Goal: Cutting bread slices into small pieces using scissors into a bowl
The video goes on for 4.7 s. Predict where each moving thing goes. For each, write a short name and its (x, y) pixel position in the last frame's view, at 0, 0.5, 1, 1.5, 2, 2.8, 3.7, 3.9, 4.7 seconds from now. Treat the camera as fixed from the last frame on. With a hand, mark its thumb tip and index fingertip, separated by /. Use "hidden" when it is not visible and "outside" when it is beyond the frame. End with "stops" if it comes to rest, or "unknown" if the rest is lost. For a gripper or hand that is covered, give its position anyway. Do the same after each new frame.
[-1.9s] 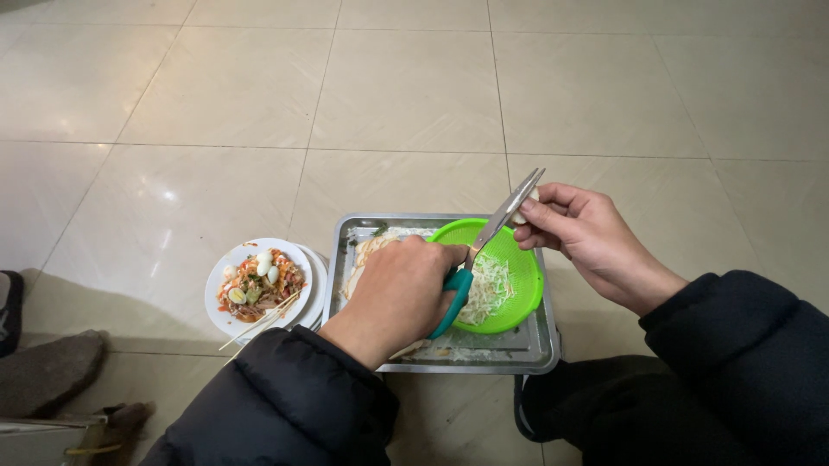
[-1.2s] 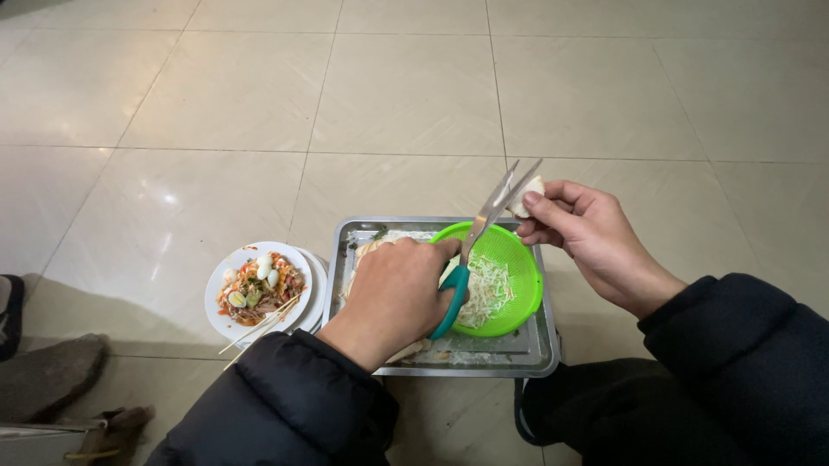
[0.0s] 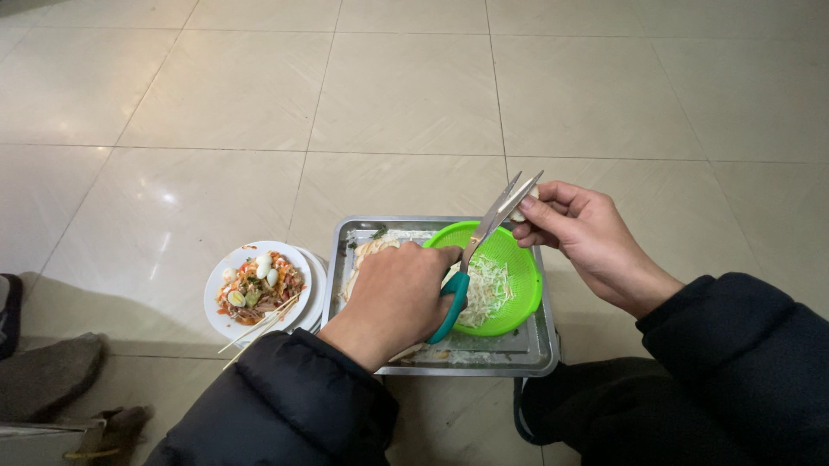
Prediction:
left hand: (442, 289)/(450, 264) (443, 288)/(451, 271) (447, 290)/(451, 277) (446, 291)/(453, 277) (442, 286)/(450, 261) (447, 288)/(453, 268) (449, 290)/(450, 281) (442, 291)/(451, 280) (441, 287)/(450, 259)

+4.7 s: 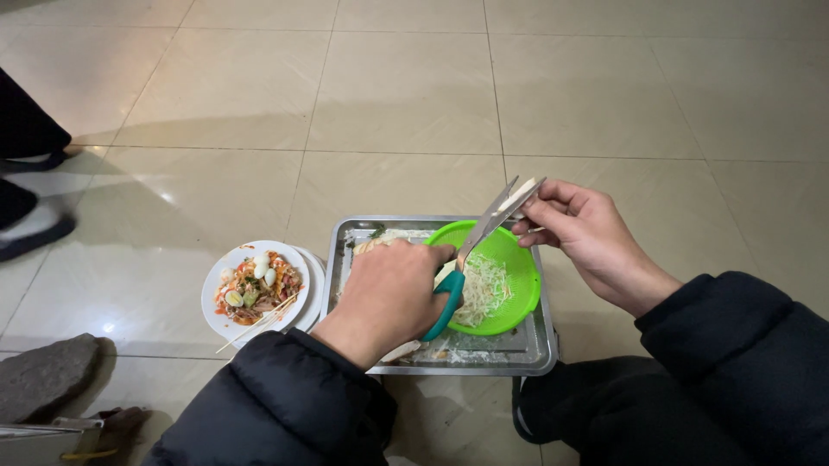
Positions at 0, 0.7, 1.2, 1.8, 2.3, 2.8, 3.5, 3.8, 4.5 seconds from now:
left hand: (440, 286)/(448, 258) (448, 287)/(450, 268) (448, 286)/(448, 273) (452, 289)/(452, 266) (451, 291)/(453, 269) (450, 285)/(454, 261) (449, 287)/(452, 263) (446, 289)/(451, 265) (446, 288)/(450, 275)

